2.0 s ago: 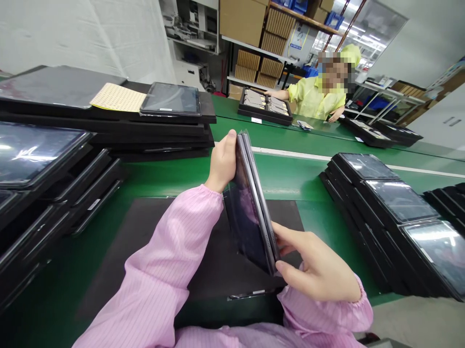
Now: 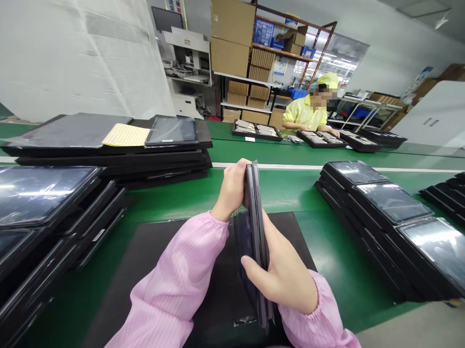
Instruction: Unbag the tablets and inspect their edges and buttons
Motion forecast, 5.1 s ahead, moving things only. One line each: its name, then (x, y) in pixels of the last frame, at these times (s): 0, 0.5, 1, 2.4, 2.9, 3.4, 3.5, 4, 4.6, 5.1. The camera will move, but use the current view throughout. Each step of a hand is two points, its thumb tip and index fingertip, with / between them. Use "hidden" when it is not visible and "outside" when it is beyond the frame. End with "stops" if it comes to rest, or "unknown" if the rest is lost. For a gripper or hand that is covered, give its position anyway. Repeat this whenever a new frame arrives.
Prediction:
gray tablet in clear film: (251, 237) (253, 237) (253, 233) (250, 240) (234, 227) (239, 228) (241, 237) (254, 250) (254, 239) (256, 237)
gray tablet in clear film: (261, 234) (264, 237) (263, 231) (262, 240) (246, 224) (250, 226) (254, 234) (268, 250) (268, 236) (272, 234)
right hand: (247, 255)/(250, 198) (251, 252)/(251, 205) (254, 236)/(248, 200) (249, 271)/(250, 213) unknown

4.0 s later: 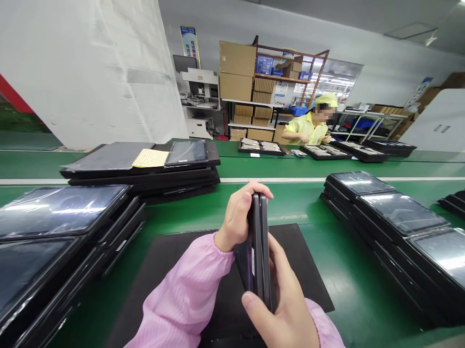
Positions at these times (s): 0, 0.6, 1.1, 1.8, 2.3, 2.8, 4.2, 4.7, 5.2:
gray tablet in clear film: (254, 251) (253, 242) (255, 241) (260, 244) (264, 247) (248, 241) (222, 236) (222, 240) (226, 246)
gray tablet in clear film: (265, 251) (265, 239) (269, 238) (274, 241) (291, 246) (259, 226) (231, 230) (231, 234) (237, 242)
left hand: (248, 190)/(271, 201) (247, 182)/(265, 186) (250, 184)/(268, 188) (248, 189)/(273, 189) (244, 177)/(253, 180) (216, 167)/(228, 185) (204, 153)/(220, 182) (203, 153)/(225, 181) (214, 153)/(236, 185)
right hand: (248, 288)/(260, 230) (261, 260)/(258, 218) (255, 267)/(259, 217) (261, 279)/(262, 222) (275, 264)/(264, 227) (259, 282)/(248, 228) (245, 269)/(219, 248) (243, 287)/(224, 250) (241, 288)/(231, 262)

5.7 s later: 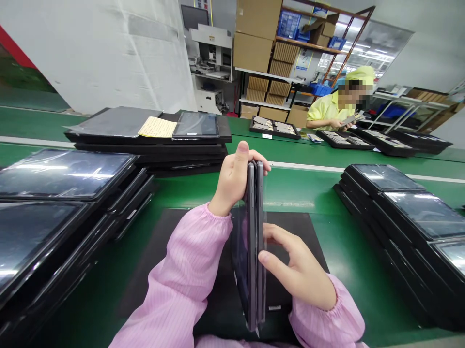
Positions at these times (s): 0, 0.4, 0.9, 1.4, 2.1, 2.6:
gray tablet in clear film: (248, 244) (269, 255) (276, 261) (274, 263) (273, 267) (281, 273)
gray tablet in clear film: (261, 242) (285, 258) (294, 265) (292, 267) (290, 271) (299, 277)
left hand: (243, 128)/(269, 174) (280, 170)/(290, 162) (288, 225)/(310, 186) (291, 238)/(298, 162) (281, 236)/(297, 200) (297, 230)/(307, 210)
right hand: (256, 250)/(247, 241) (282, 222)/(285, 198) (289, 225)/(296, 199) (290, 224)/(296, 200) (295, 223)/(308, 205) (304, 228)/(307, 223)

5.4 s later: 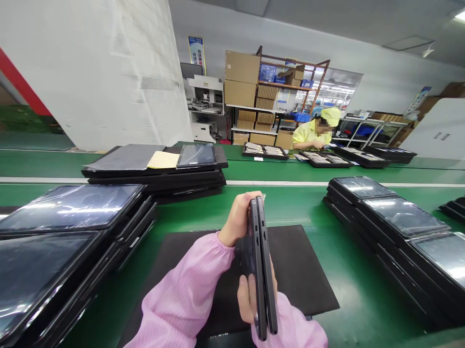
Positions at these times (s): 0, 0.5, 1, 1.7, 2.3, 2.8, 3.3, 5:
gray tablet in clear film: (255, 266) hidden hidden hidden hidden hidden hidden (207, 266)
gray tablet in clear film: (267, 264) (187, 243) (231, 272) (252, 260) (251, 262) (253, 260) (237, 265) (295, 265)
left hand: (251, 187)/(256, 215) (198, 163)/(197, 188) (192, 234)/(223, 247) (223, 283)/(225, 258) (218, 284)/(225, 262) (223, 288)/(225, 264) (221, 282)/(220, 271) (180, 309)/(184, 293)

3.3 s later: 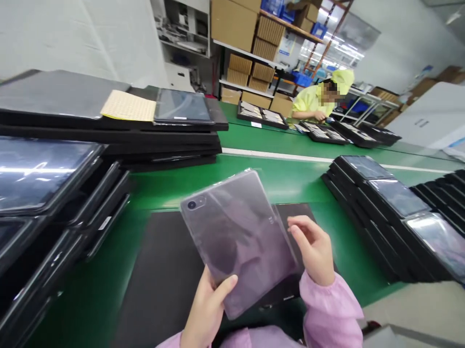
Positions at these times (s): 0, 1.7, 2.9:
gray tablet in clear film: hidden (215, 253) (226, 249)
gray tablet in clear film: (240, 242) (302, 244) (302, 244)
left hand: (234, 271)/(225, 253) (187, 306)/(188, 287) (188, 303)/(190, 273)
right hand: (282, 232)/(282, 233) (277, 258)/(270, 248) outside

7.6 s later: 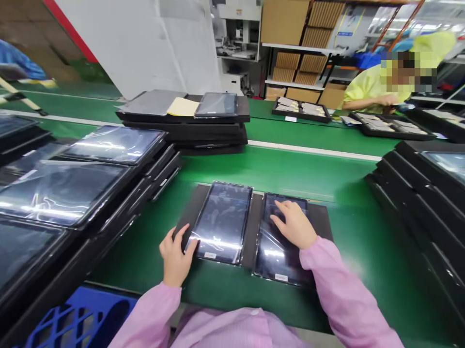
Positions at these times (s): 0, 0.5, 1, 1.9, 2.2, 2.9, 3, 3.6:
clear screen film with white label: (222, 222) (218, 223) (228, 228) (216, 209) (209, 211) (206, 208) (206, 207) (213, 213)
left hand: (190, 236)/(187, 225) (192, 249)/(192, 235) (188, 258)/(192, 242) (194, 232)/(192, 223) (194, 233)/(191, 216) (194, 234)/(190, 217) (195, 234)/(191, 217) (194, 236)/(192, 220)
right hand: (270, 210)/(271, 202) (241, 194)/(238, 196) (259, 203)/(266, 211) (226, 190)/(220, 187) (226, 179)/(219, 174) (233, 179)/(226, 177) (233, 179)/(226, 177) (231, 178)/(230, 177)

